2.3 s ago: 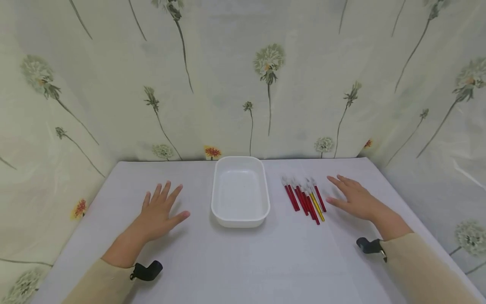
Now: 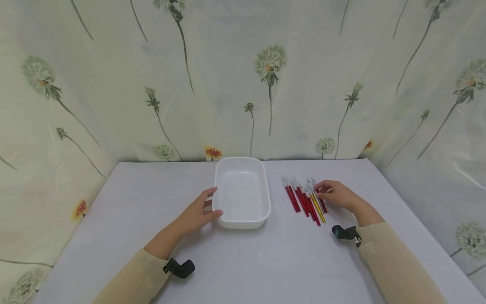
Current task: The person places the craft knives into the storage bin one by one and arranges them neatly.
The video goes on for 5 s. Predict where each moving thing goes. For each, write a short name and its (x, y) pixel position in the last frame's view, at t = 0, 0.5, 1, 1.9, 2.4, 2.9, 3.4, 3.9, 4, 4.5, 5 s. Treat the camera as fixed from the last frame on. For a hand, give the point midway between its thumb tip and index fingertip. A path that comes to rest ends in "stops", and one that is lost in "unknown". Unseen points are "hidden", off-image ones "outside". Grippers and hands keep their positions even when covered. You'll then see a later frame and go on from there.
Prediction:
red craft knife: (320, 198) (321, 197) (322, 196) (322, 196) (322, 195) (313, 193) (299, 191) (282, 190) (279, 190) (263, 187) (249, 186)
right hand: (322, 190) (322, 191) (323, 190) (323, 189) (323, 187) (316, 185) (302, 184) (286, 182) (282, 182) (267, 180) (254, 179)

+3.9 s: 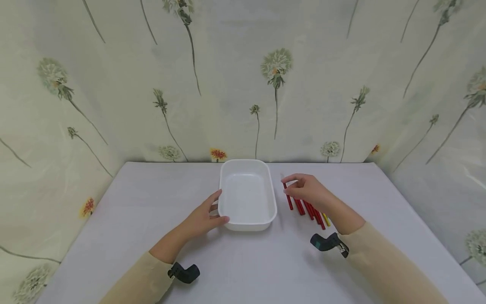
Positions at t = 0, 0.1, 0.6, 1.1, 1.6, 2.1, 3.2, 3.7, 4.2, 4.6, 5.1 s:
red craft knife: (287, 193) (284, 192) (267, 189) (253, 187) (241, 189) (233, 194) (230, 200) stops
right hand: (291, 185) (287, 184) (272, 182) (259, 181) (248, 183) (241, 189) (239, 193) (240, 191) (247, 187) (262, 182) (287, 183)

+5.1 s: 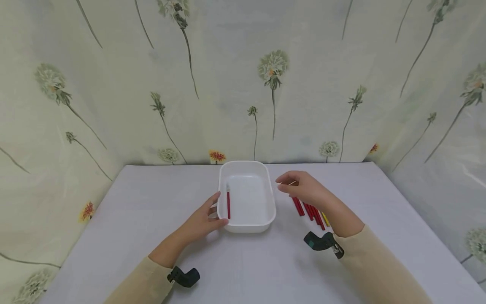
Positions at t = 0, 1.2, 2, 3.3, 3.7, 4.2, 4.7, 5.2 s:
silver craft knife: (319, 200) (319, 200) (319, 200) (322, 200) (322, 201) (323, 198) (315, 194) (299, 190)
right hand: (285, 184) (319, 197) (324, 198) (326, 198) (327, 196) (326, 192) (318, 187) (305, 185)

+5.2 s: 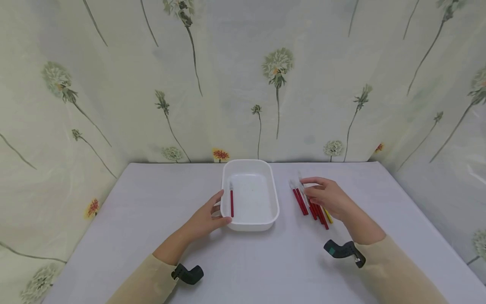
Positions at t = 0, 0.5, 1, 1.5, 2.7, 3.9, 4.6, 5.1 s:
silver craft knife: (304, 189) (288, 186) (268, 185) (251, 186) (238, 192) (235, 198) stops
right hand: (309, 184) (294, 181) (276, 181) (258, 183) (245, 191) (244, 195) (246, 190) (253, 188)

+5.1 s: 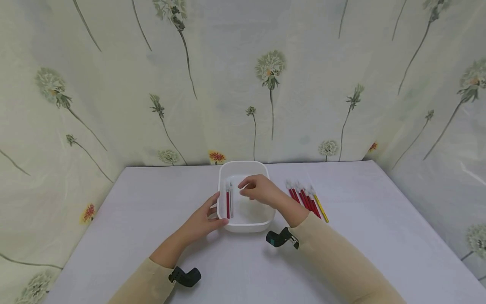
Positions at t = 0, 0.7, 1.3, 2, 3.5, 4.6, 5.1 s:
right hand: (249, 189) (276, 187) (295, 189) (315, 195) (324, 203) (325, 201) (321, 198)

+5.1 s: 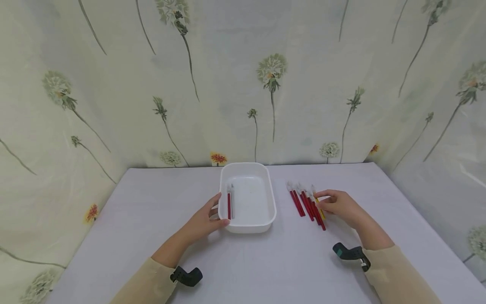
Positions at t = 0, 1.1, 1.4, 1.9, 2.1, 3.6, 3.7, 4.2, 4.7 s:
gold craft knife: (318, 203) (289, 194) (272, 188) (252, 187) (247, 188) (237, 199) stops
right hand: (321, 199) (294, 189) (279, 185) (259, 184) (254, 185) (243, 195) stops

